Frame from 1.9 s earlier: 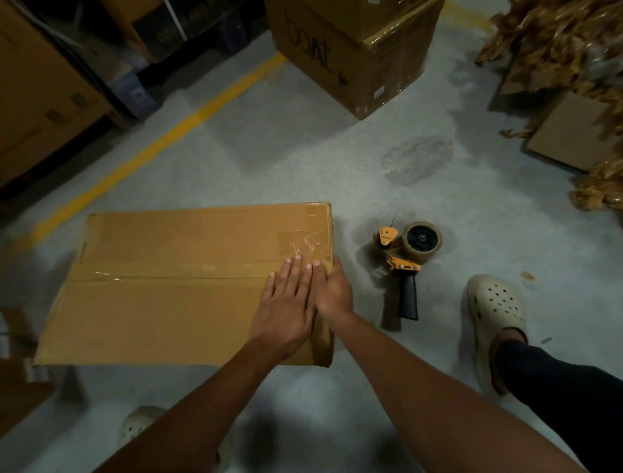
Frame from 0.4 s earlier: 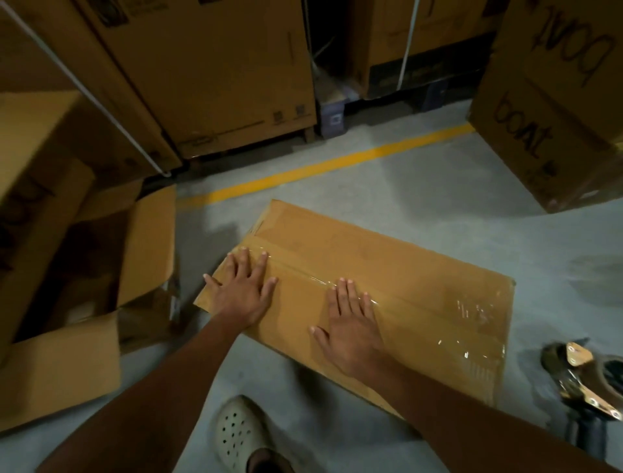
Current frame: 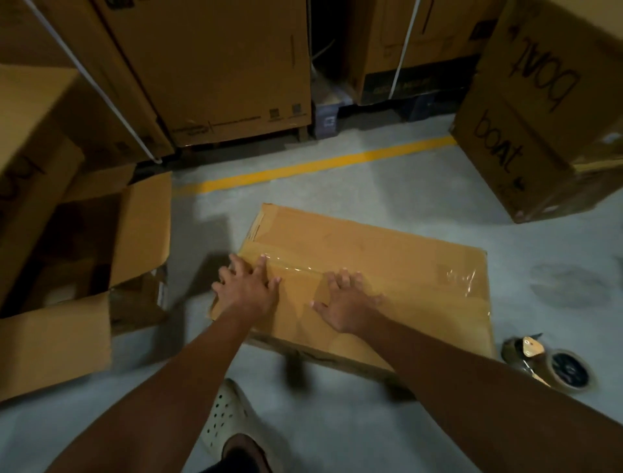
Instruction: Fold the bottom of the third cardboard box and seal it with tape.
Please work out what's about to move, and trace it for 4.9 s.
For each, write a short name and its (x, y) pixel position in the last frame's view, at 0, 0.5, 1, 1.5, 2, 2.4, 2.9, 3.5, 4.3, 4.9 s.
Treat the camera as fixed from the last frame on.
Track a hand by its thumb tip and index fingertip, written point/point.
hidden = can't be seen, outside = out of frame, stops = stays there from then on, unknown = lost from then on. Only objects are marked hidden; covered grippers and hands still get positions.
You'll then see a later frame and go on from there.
long brown cardboard box: (358, 288) (377, 308) (424, 286) (463, 269) (457, 273) stops
orange and black tape dispenser: (545, 369) (545, 369) (545, 369) (545, 369) (545, 379) (543, 372) (567, 321) (447, 302) (422, 286) (395, 277)
left hand: (279, 276)/(261, 254) (288, 331)/(255, 325) (374, 371)/(359, 340) (436, 347)/(430, 340) (505, 323)/(490, 297) (500, 318)/(476, 295) (466, 286)/(464, 305) (394, 286)/(400, 286) (366, 282)/(371, 278) (341, 273)/(349, 275)
right hand: (312, 300)/(331, 271) (350, 372)/(366, 332) (431, 358)/(427, 322) (482, 342)/(491, 315) (532, 400)/(531, 405) (520, 381)/(514, 387) (549, 373)/(559, 377) (463, 345)/(467, 349) (440, 325)/(440, 323) (406, 311)/(407, 309)

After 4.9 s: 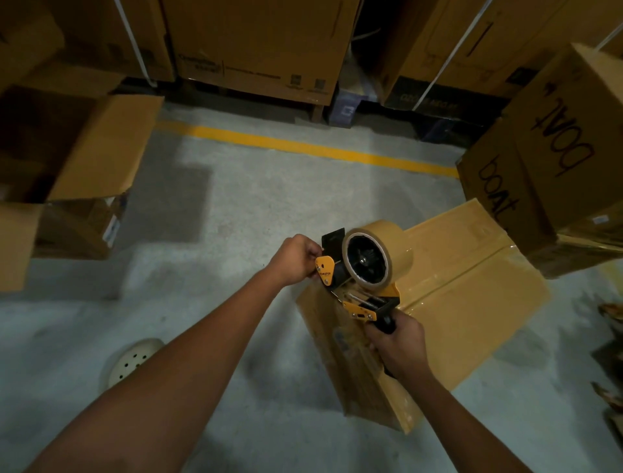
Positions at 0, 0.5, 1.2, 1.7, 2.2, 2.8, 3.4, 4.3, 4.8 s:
orange and black tape dispenser: (365, 288) (355, 284) (353, 282) (375, 324) (379, 325) (402, 366) (416, 395) (427, 428) (440, 455)
left hand: (314, 267)/(322, 271) (307, 270)/(314, 273) (322, 268)/(327, 271) (321, 272)/(323, 265) (351, 267)/(354, 264) (339, 265)/(333, 253) (344, 279)/(310, 263) (352, 299)/(316, 281) (353, 301)/(317, 284)
right hand: (367, 326)/(369, 324) (354, 322)/(361, 321) (355, 320)/(358, 321) (376, 368)/(381, 367) (376, 371)/(384, 378) (409, 418)/(422, 429) (425, 454)/(437, 466) outside outside

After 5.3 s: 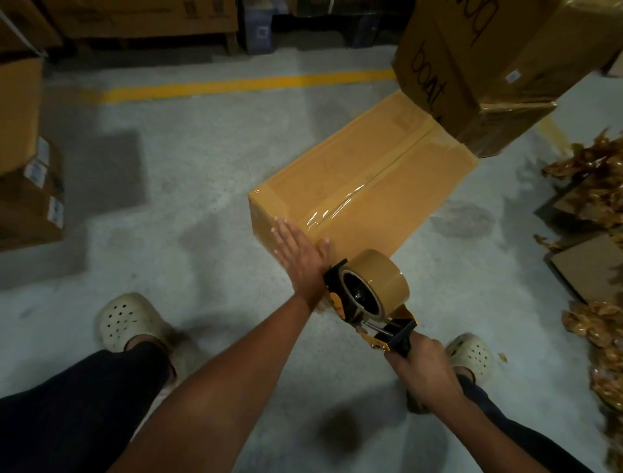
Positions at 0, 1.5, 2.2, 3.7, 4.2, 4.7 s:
orange and black tape dispenser: (373, 307) (396, 323) (409, 296) (403, 303) stops
left hand: (325, 234)/(286, 219) (320, 234)/(283, 223) (317, 252)/(284, 245) (295, 210)/(260, 198) (266, 190)/(261, 187) (286, 195)/(279, 170)
right hand: (385, 350)/(395, 353) (406, 367)/(412, 376) (398, 313)/(396, 315) (311, 264)/(325, 257) (282, 235)/(295, 229) (300, 235)/(303, 213)

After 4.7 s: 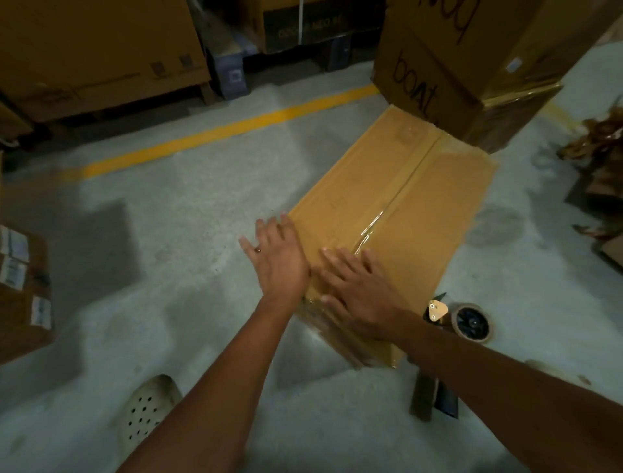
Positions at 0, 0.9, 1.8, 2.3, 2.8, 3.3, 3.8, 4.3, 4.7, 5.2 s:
long brown cardboard box: (389, 229) (312, 275) (294, 269) (232, 327) (215, 348) (222, 341) stops
orange and black tape dispenser: (450, 341) (450, 341) (450, 341) (450, 341) (450, 341) (450, 341) (450, 338) (464, 287) (512, 320) outside
left hand: (294, 247)/(281, 220) (277, 320)/(258, 294) (366, 288)/(340, 243) (326, 334)/(300, 308) (343, 433)/(322, 385) (375, 308)/(365, 275) (361, 251)/(346, 232) (374, 257)/(382, 261) (427, 296)/(433, 309) outside
right hand: (321, 295)/(318, 264) (298, 369)/(302, 360) (401, 271)/(447, 228) (381, 369)/(412, 326) (414, 418)/(405, 401) (431, 358)/(421, 348) (430, 359)/(435, 372) (455, 335)/(454, 332) (567, 469)/(564, 454) unknown

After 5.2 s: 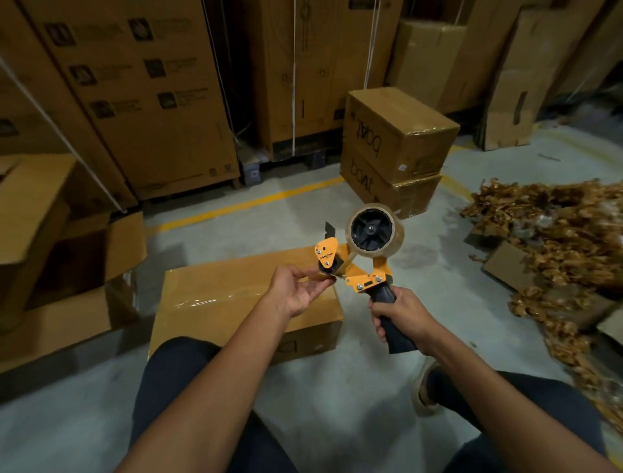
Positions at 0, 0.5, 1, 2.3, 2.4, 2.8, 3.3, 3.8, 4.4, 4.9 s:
orange and black tape dispenser: (366, 268) (378, 262) (370, 270) (345, 259) (344, 260) (344, 261) (343, 258) (349, 272) (353, 285) (352, 285)
left hand: (309, 275)/(323, 272) (327, 273)/(333, 271) (321, 268)/(328, 263) (316, 241)/(324, 245) (315, 241)/(323, 246) (309, 234)/(320, 232) (317, 249)/(321, 251) (321, 257)/(323, 261) (325, 269)/(331, 269) (326, 298)/(328, 271)
right hand: (371, 312)/(370, 306) (379, 299)/(384, 300) (368, 299)/(371, 302) (339, 275)/(338, 277) (338, 275)/(338, 278) (337, 276)/(338, 279) (339, 274)/(340, 275) (347, 289)/(349, 290) (351, 304)/(353, 305) (351, 302)/(353, 305)

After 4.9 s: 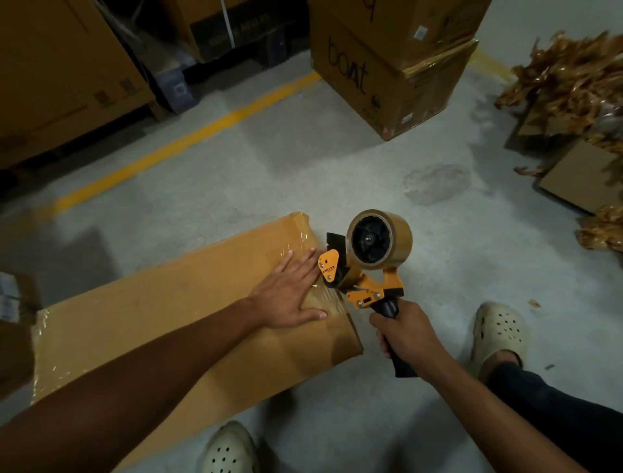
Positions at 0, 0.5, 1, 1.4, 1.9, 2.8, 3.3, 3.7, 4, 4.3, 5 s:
orange and black tape dispenser: (368, 278) (364, 231) (394, 266) (412, 284) (422, 299) (427, 308) (425, 312) (434, 357) (427, 328) (432, 318) (408, 275)
left hand: (327, 310)/(323, 257) (336, 275)/(325, 229) (342, 280)/(339, 240) (356, 298)/(359, 262) (365, 305)/(359, 258) (366, 337)/(371, 290) (368, 337)/(376, 291) (369, 319)/(380, 282) (361, 311)/(388, 286) (376, 310)/(387, 284) (382, 275)/(368, 288)
right hand: (373, 318)/(377, 323) (380, 270)/(386, 272) (417, 309)/(420, 310) (435, 330)/(441, 330) (455, 348)/(459, 347) (466, 360)/(468, 358) (463, 362)/(465, 358) (473, 407)/(477, 408) (447, 376)/(453, 377) (433, 362)/(437, 363) (408, 291)/(407, 306)

